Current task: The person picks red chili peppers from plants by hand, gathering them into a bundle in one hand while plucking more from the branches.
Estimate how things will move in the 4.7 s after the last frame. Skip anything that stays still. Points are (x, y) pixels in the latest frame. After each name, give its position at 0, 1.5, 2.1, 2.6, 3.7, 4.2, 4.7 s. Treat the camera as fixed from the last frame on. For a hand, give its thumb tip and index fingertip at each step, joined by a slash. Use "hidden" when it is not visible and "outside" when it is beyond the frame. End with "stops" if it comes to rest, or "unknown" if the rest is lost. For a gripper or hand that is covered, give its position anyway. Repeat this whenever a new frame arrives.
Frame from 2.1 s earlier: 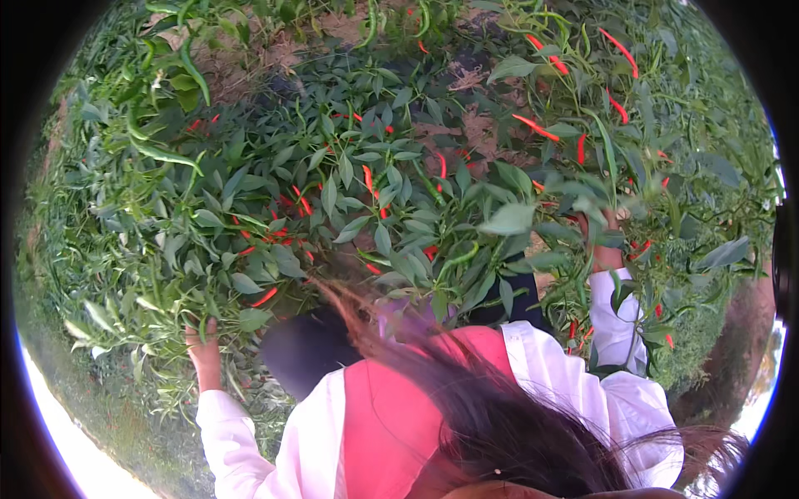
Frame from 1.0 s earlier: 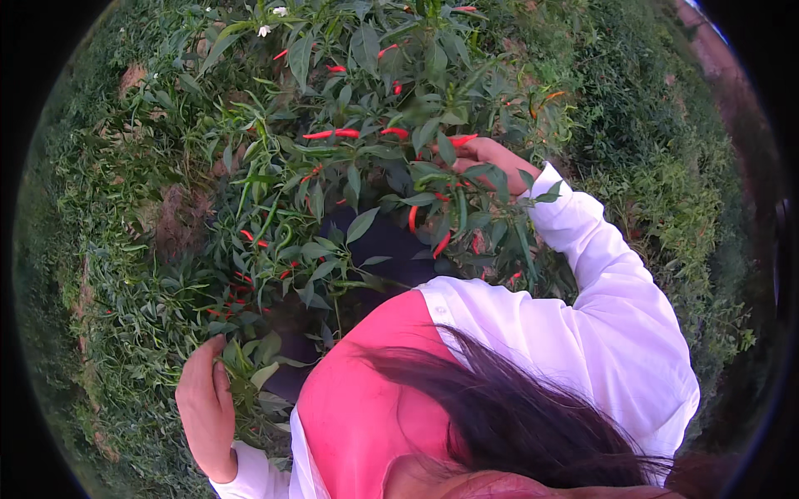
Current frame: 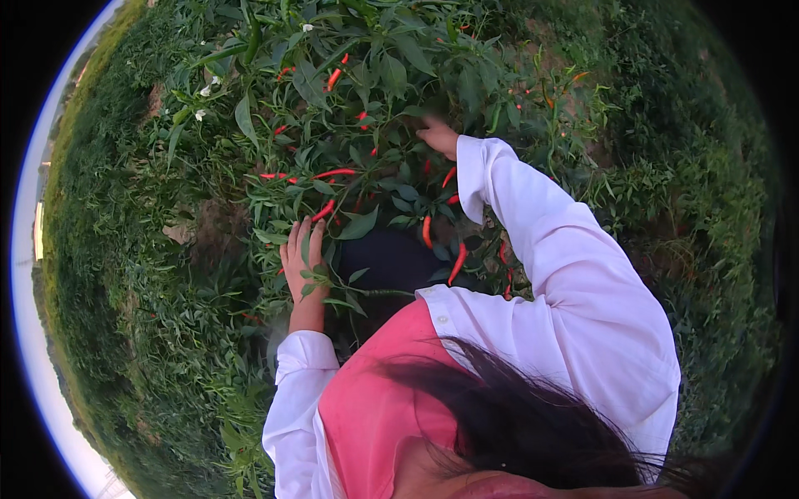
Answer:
bunch of red chili peppers: hidden hidden hidden hidden (389, 207) (391, 208) (372, 210)
left hand: (314, 250)/(319, 221) (354, 218)/(353, 193) (352, 224)/(353, 205) (380, 207)/(381, 188) (396, 205)/(393, 204) (393, 202)/(396, 200) (373, 202)/(376, 197)
right hand: (415, 132)/(410, 120) (434, 187)/(428, 176) (434, 172)/(433, 170) (463, 137)/(461, 140) (424, 217)/(423, 211) (422, 211)/(421, 214) (441, 179)/(435, 168)

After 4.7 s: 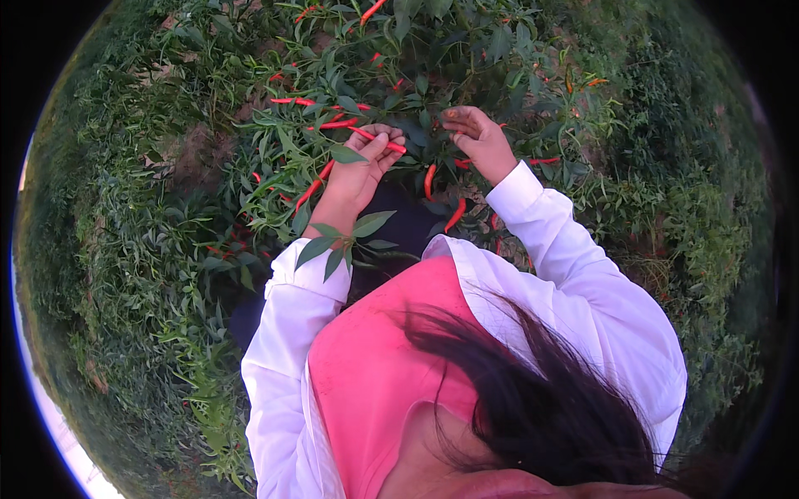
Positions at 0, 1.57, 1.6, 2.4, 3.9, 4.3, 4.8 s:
bunch of red chili peppers: (378, 140) (400, 156) (400, 156) (400, 159) (392, 155) stops
left hand: (382, 132)/(386, 128) (398, 141)/(391, 147) (394, 139)/(390, 146) (399, 139)/(398, 152) (391, 137)/(399, 146) stops
right hand: (454, 125)/(450, 116) (464, 115)/(463, 103) (475, 107)/(475, 97) (452, 137)/(452, 132) (468, 137)/(468, 130) (444, 148)/(447, 147) (469, 174)/(459, 171)

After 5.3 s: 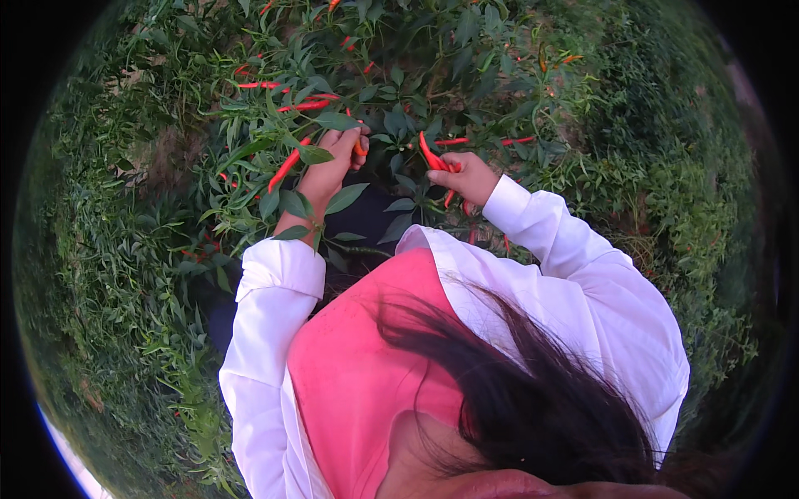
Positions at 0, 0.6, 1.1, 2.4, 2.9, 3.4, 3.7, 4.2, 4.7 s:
curved red chili pepper: (449, 190) (415, 157) (414, 118) hidden hidden hidden hidden hidden hidden
long red chili pepper: (452, 141) (452, 141) (452, 141) (452, 141) (458, 114) (397, 102) (376, 128) (380, 131) (383, 133)
left hand: (358, 124)/(369, 133) (384, 138)/(396, 136) (350, 119)/(362, 127) (366, 128)/(370, 125) (367, 130)/(370, 130) (378, 131)/(383, 127) (371, 129)/(373, 134) (363, 128)/(373, 135) (360, 127)/(369, 134)
right hand: (428, 175)/(433, 172) (391, 148)/(395, 165) (393, 107)/(381, 109) (470, 145)/(466, 134) (461, 138)/(455, 131) (418, 140)/(411, 139) (426, 163)/(423, 165) (505, 149)/(499, 139) (488, 137)/(483, 138)

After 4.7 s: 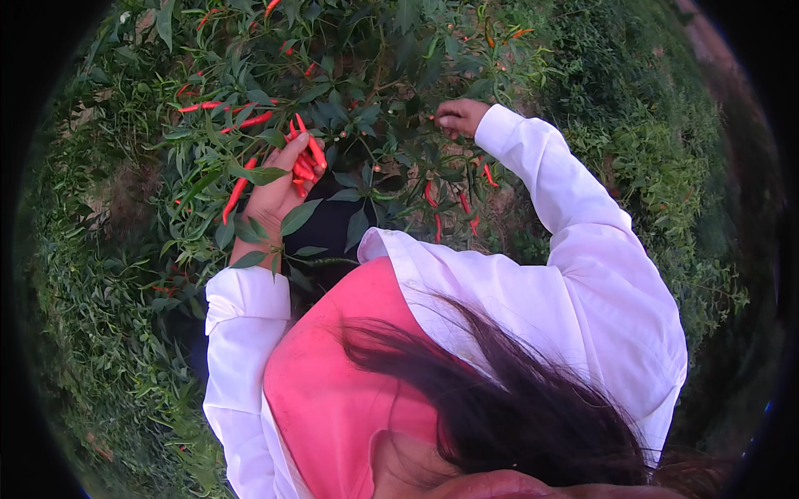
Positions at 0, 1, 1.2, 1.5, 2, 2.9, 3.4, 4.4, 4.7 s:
small handful of red chili peppers: hidden (470, 165) (468, 167) (490, 206) (462, 191) hidden hidden hidden hidden
right hand: (440, 123)/(435, 124) (463, 174)/(469, 175) (459, 173)/(460, 175) (480, 211)/(485, 207) (456, 199)/(458, 193) (485, 181)/(482, 176) (480, 177)/(473, 168) (485, 180)/(485, 176) (462, 208)/(465, 199)

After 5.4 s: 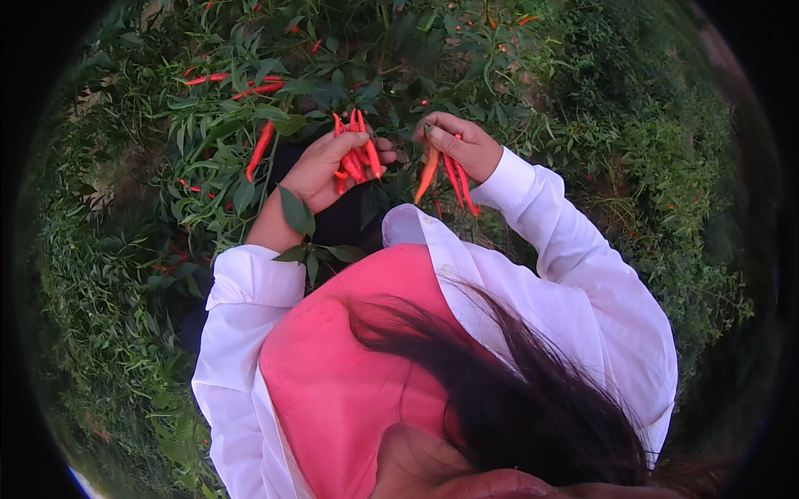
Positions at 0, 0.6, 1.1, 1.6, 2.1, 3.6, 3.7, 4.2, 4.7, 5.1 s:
bunch of red chili peppers: (356, 152) (357, 155) (360, 160) (359, 162) (353, 153) (342, 167) stops
small handful of red chili peppers: (452, 175) (426, 157) (437, 165) (442, 159) (377, 151) hidden hidden hidden hidden hidden
left hand: (361, 133)/(374, 132) (375, 139)/(373, 135) (378, 151)/(376, 148) (377, 149)/(381, 144) (358, 127)/(367, 127) (346, 140)/(357, 134) stops
right hand: (432, 133)/(420, 140) (394, 121)/(395, 119) (394, 141)/(391, 132) (393, 131)/(393, 141) (366, 95)/(355, 96) (479, 206)/(480, 200) (481, 222)/(481, 217) (419, 170)/(432, 162) (435, 169)/(441, 170) (448, 130)/(444, 137)

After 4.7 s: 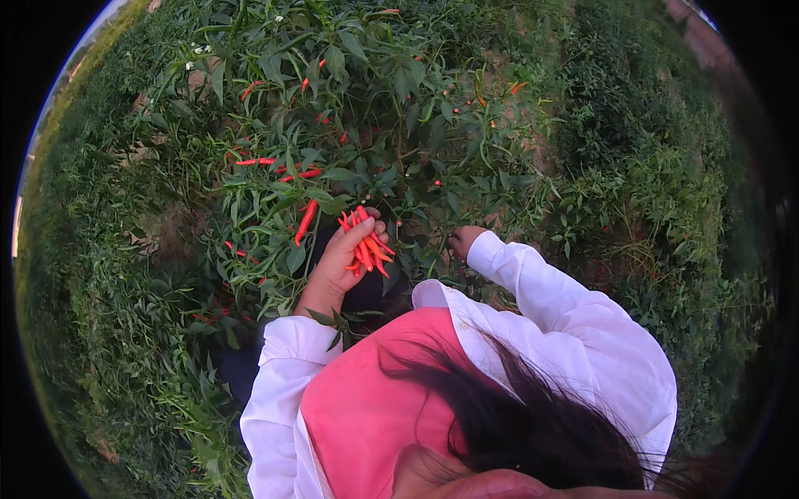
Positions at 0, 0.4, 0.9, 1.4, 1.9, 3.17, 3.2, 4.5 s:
bunch of red chili peppers: (366, 242) (364, 243) (364, 243) (364, 245) (319, 278) (191, 277) (192, 277) (255, 135)
left hand: (369, 221)/(376, 214) (366, 221)/(374, 214) (366, 219)/(376, 213) (369, 222)/(376, 217) (326, 254)/(340, 232) (177, 262)/(182, 250) (179, 262)/(184, 250) (260, 119)/(260, 116)
right hand: (451, 242)/(456, 243) (457, 205)/(456, 212) (450, 271)/(452, 269) (460, 271)/(467, 266) (463, 268)/(463, 262) (164, 265)/(175, 265) (164, 267)/(177, 267) (292, 131)/(293, 124)

